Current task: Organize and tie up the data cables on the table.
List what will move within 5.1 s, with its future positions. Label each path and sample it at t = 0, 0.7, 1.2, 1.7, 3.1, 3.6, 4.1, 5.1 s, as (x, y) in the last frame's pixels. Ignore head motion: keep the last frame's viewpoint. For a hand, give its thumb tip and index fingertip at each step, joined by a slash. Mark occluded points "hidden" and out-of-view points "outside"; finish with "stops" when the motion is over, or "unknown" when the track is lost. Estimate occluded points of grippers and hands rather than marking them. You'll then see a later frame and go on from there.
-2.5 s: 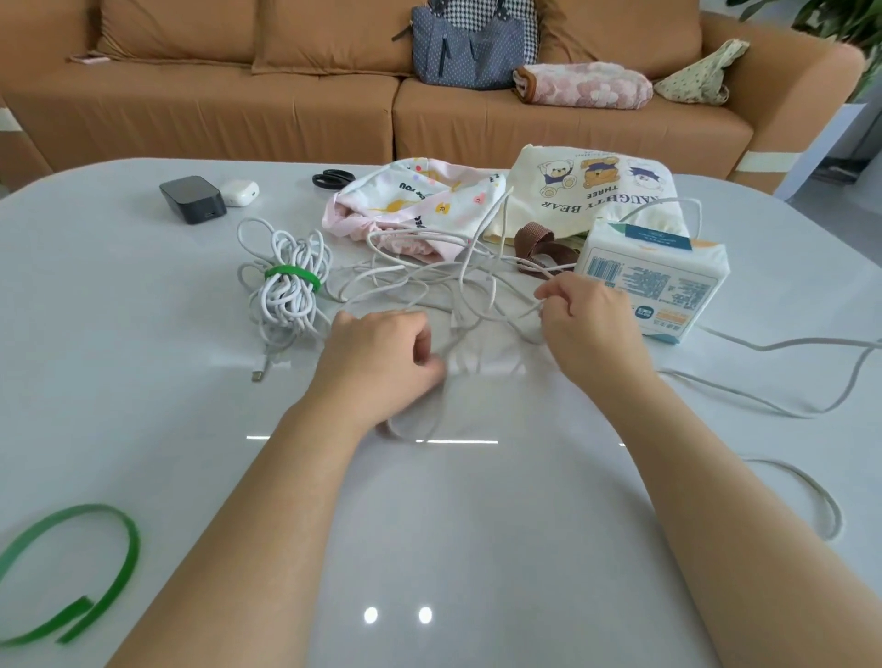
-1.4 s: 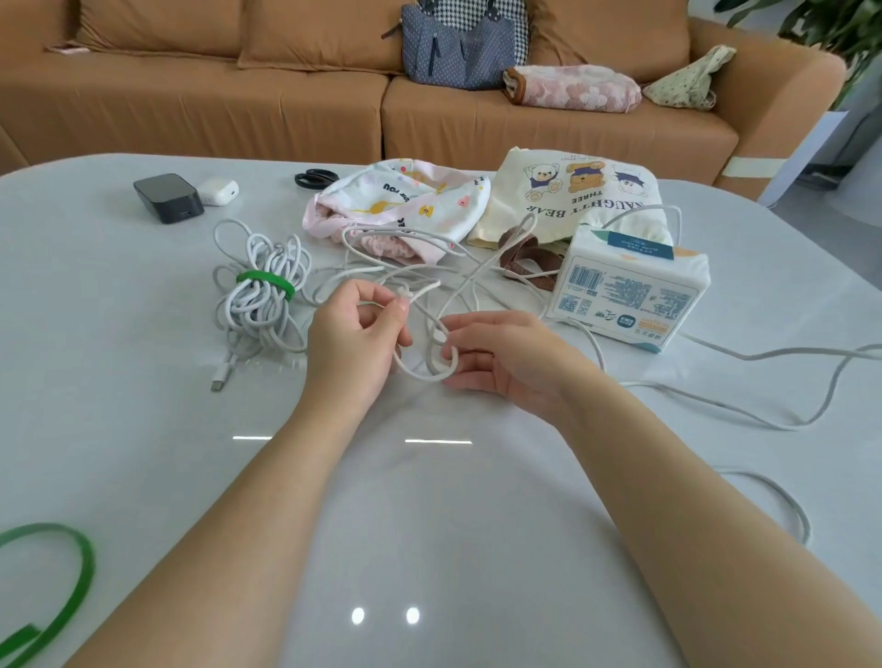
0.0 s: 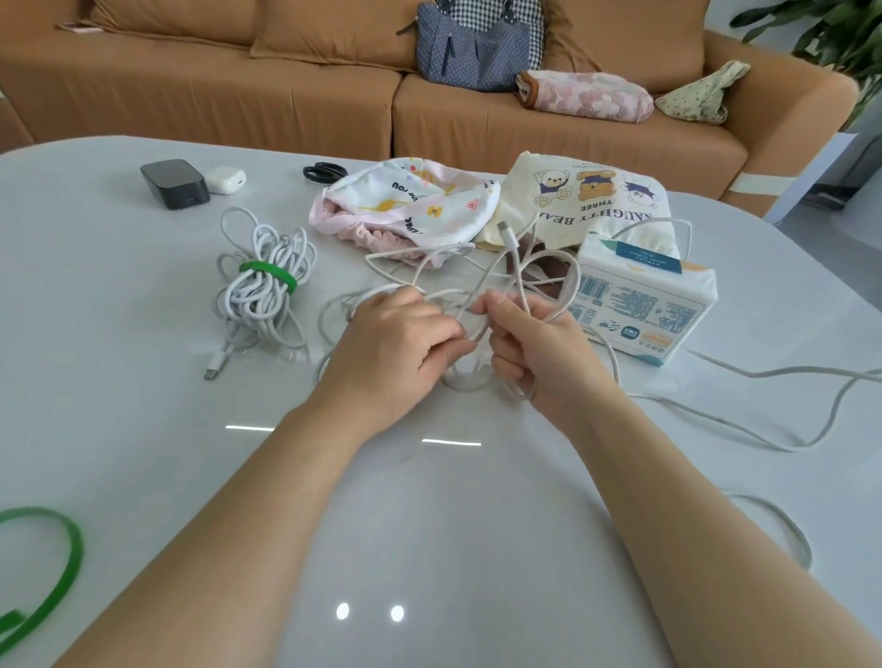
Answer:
long white data cable: (510, 310) (478, 344) (519, 320) (523, 305) (531, 312) (520, 312) (556, 295) (529, 310)
left hand: (470, 339)/(449, 351) (422, 311)/(428, 293) (405, 298)/(402, 308) (457, 331)/(452, 341) (426, 343)/(443, 321) (421, 324)/(408, 339) (409, 320)/(413, 325) (403, 280)/(398, 289)
right hand: (488, 292)/(473, 312) (456, 351)/(418, 380) (511, 282)/(495, 301) (474, 306)/(480, 312) (496, 293)/(525, 333) (479, 304)/(463, 319) (524, 279)/(494, 292) (487, 301)/(480, 342)

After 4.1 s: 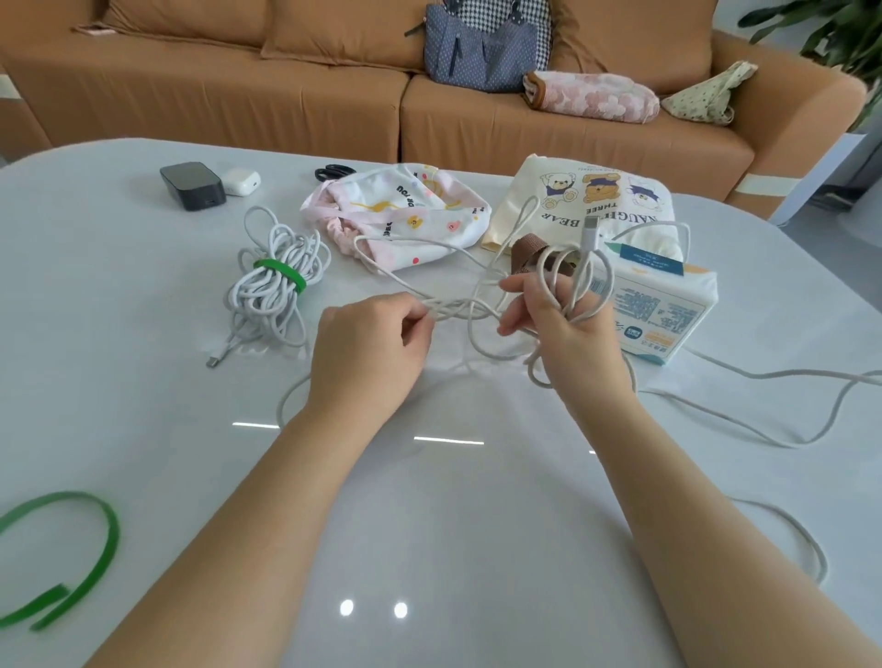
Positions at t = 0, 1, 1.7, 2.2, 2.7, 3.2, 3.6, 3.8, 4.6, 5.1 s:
long white data cable: (562, 296) (537, 311) (521, 367) (563, 310) (539, 334) (542, 332) (512, 358) (541, 352) (545, 366) (563, 320)
left hand: (420, 319)/(424, 324) (417, 282)/(411, 290) (353, 309)/(389, 270) (408, 300)/(405, 311) (482, 348)/(453, 359) (386, 278)/(401, 301) (334, 285)/(354, 292) (317, 288)/(340, 285) (431, 326)/(433, 324) (407, 315)/(415, 311)
right hand: (532, 281)/(503, 293) (496, 301)/(489, 341) (469, 388)/(479, 406) (531, 286)/(524, 270) (495, 314)/(485, 320) (497, 317)/(521, 330) (460, 379)/(490, 416) (506, 389)/(514, 384) (498, 369)/(470, 356) (527, 285)/(522, 291)

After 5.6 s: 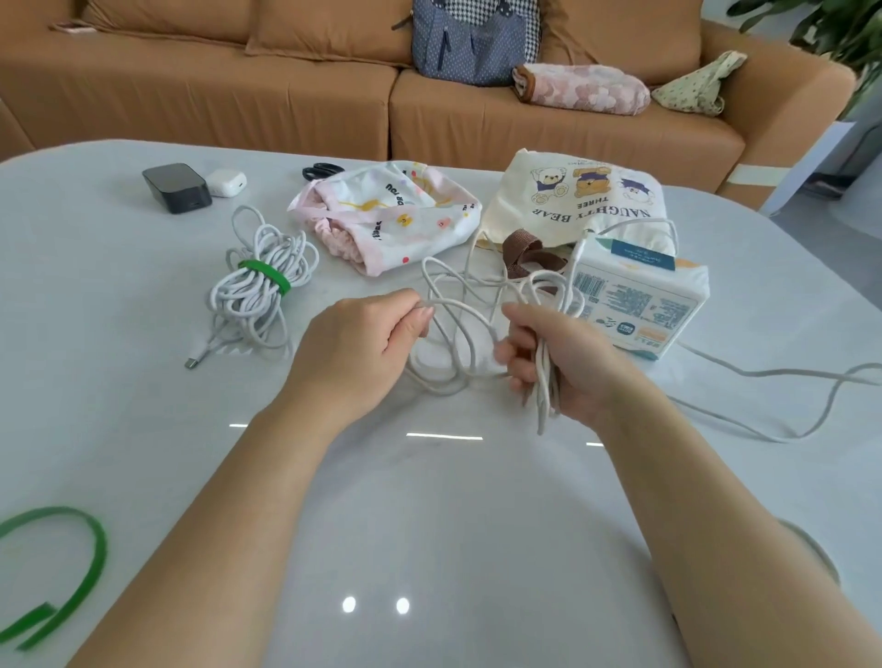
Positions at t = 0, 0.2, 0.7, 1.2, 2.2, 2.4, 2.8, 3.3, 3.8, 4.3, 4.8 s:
long white data cable: (543, 331) (544, 325) (559, 336) (509, 388) (537, 324) (583, 321) (541, 373) (575, 335) (550, 322) (608, 322) (534, 388)
white and blue tissue pack: (638, 295) (638, 295) (638, 295) (638, 295) (638, 295) (638, 295) (638, 295) (638, 295) (637, 307) (621, 291) (604, 313)
left hand: (425, 305)/(413, 334) (451, 332)/(424, 356) (436, 343)/(432, 357) (419, 310)/(410, 328) (482, 353)/(469, 370) (456, 344)/(438, 361) (452, 341)/(432, 344) (428, 312)/(424, 330) (485, 347)/(478, 374) (473, 343)/(447, 352) (462, 334)/(455, 336)
right hand: (500, 311)/(533, 338) (517, 287)/(511, 306) (523, 282)/(529, 299) (449, 404)/(445, 421) (515, 314)/(501, 323) (551, 289)/(557, 302) (496, 380)/(508, 402) (531, 334)/(519, 343) (513, 320)/(491, 313) (553, 281)/(565, 299) (490, 380)/(485, 405)

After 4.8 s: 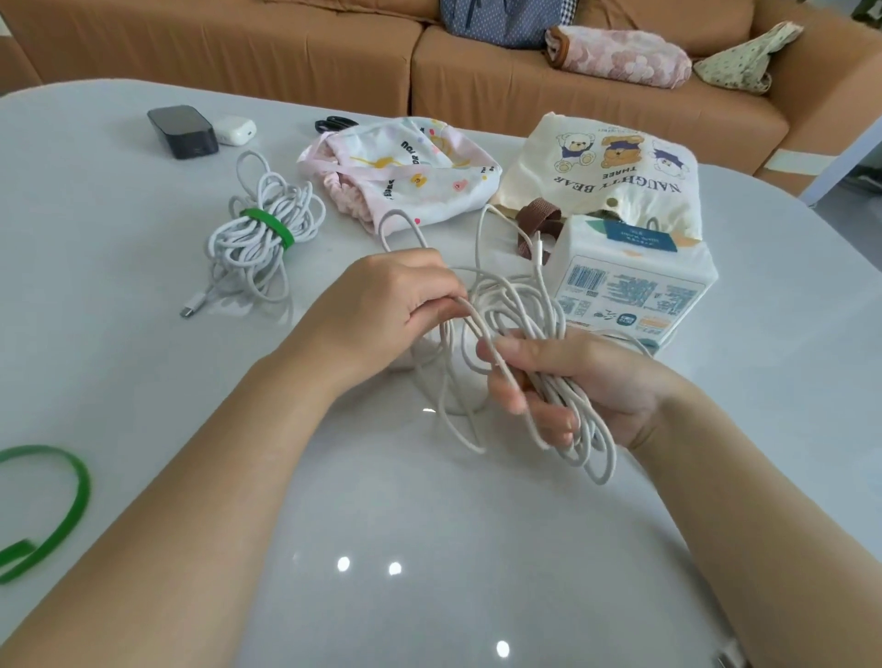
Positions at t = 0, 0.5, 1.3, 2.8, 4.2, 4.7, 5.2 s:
long white data cable: (544, 361) (606, 311) (634, 303) (592, 358) (602, 292) (604, 289) (576, 307)
white and blue tissue pack: (631, 280) (634, 283) (556, 276) (566, 252) (521, 235) (550, 241) (549, 239)
left hand: (471, 299)/(464, 302) (442, 282)/(442, 299) (479, 310)/(450, 323) (455, 282)/(452, 296) (442, 284)/(464, 307) (452, 281)/(470, 306) (484, 305)/(500, 318)
right hand: (498, 349)/(490, 375) (562, 290)/(555, 299) (571, 261)/(589, 272) (545, 358)/(500, 356) (542, 283)/(557, 318) (557, 276)/(565, 300) (531, 278)/(527, 295)

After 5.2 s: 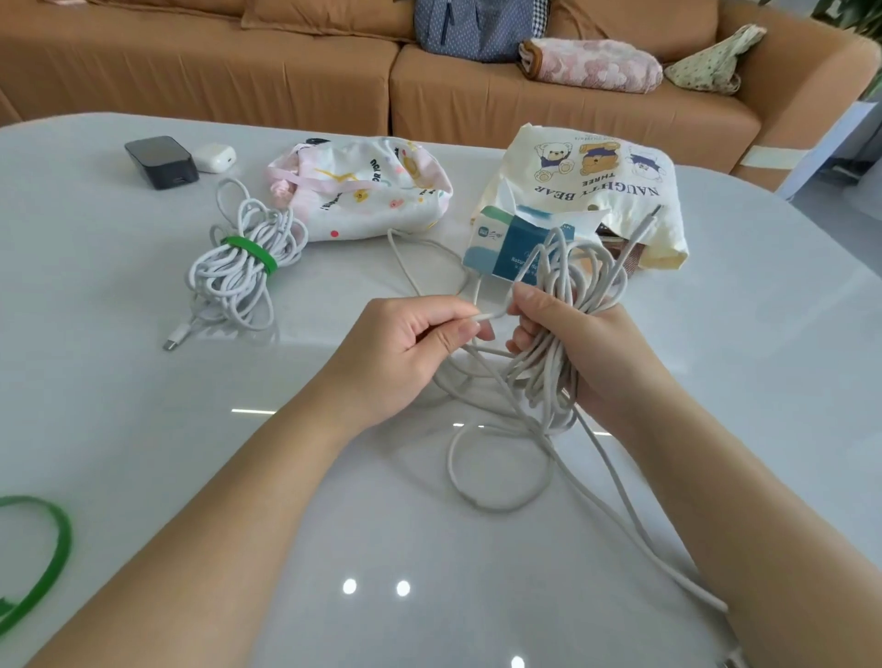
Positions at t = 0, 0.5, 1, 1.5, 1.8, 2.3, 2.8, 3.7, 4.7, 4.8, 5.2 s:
long white data cable: (562, 317) (584, 314) (597, 297) (596, 351) (563, 360) (576, 321) (593, 300) (587, 295) (555, 345) (553, 348) (558, 332)
left hand: (469, 320)/(487, 333) (489, 329)/(461, 346) (493, 331)/(432, 362) (443, 330)/(424, 323) (460, 304)/(451, 310) (455, 284)/(435, 323) (441, 300)/(475, 312) (495, 351)/(483, 385) (465, 304)/(443, 302) (464, 304)/(439, 304) (453, 291)/(441, 306)
right hand: (515, 291)/(512, 307) (563, 262)/(565, 261) (566, 252)/(595, 296) (536, 338)/(567, 349) (527, 350)/(523, 368) (529, 306)/(532, 311) (561, 263)/(583, 296) (531, 304)/(547, 296) (511, 371)/(489, 333) (492, 395)/(477, 350) (507, 324)/(531, 347)

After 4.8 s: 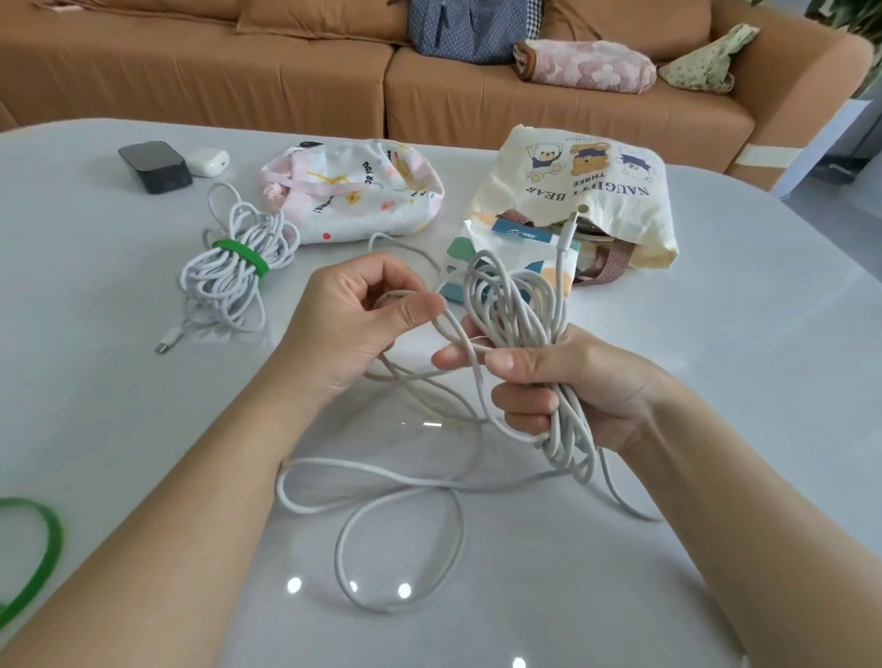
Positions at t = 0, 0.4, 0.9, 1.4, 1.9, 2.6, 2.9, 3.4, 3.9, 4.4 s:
long white data cable: (537, 347) (543, 331) (548, 310) (549, 298) (555, 333) (569, 306) (572, 298) (546, 318) (556, 306) (563, 330)
left hand: (450, 305)/(426, 305) (439, 292)/(428, 307) (446, 304)/(451, 328) (481, 334)/(475, 356) (453, 360)/(437, 356) (427, 299)/(407, 322) (431, 305)/(435, 330) (464, 328)/(457, 350) (468, 350)/(469, 381) (462, 366)/(426, 349)
right hand: (477, 395)/(464, 350) (493, 324)/(516, 347) (495, 299)/(493, 306) (508, 293)/(507, 306) (503, 325)/(531, 330) (516, 297)/(532, 326) (526, 289)/(534, 308) (497, 317)/(476, 321) (514, 292)/(516, 280) (522, 324)/(522, 321)

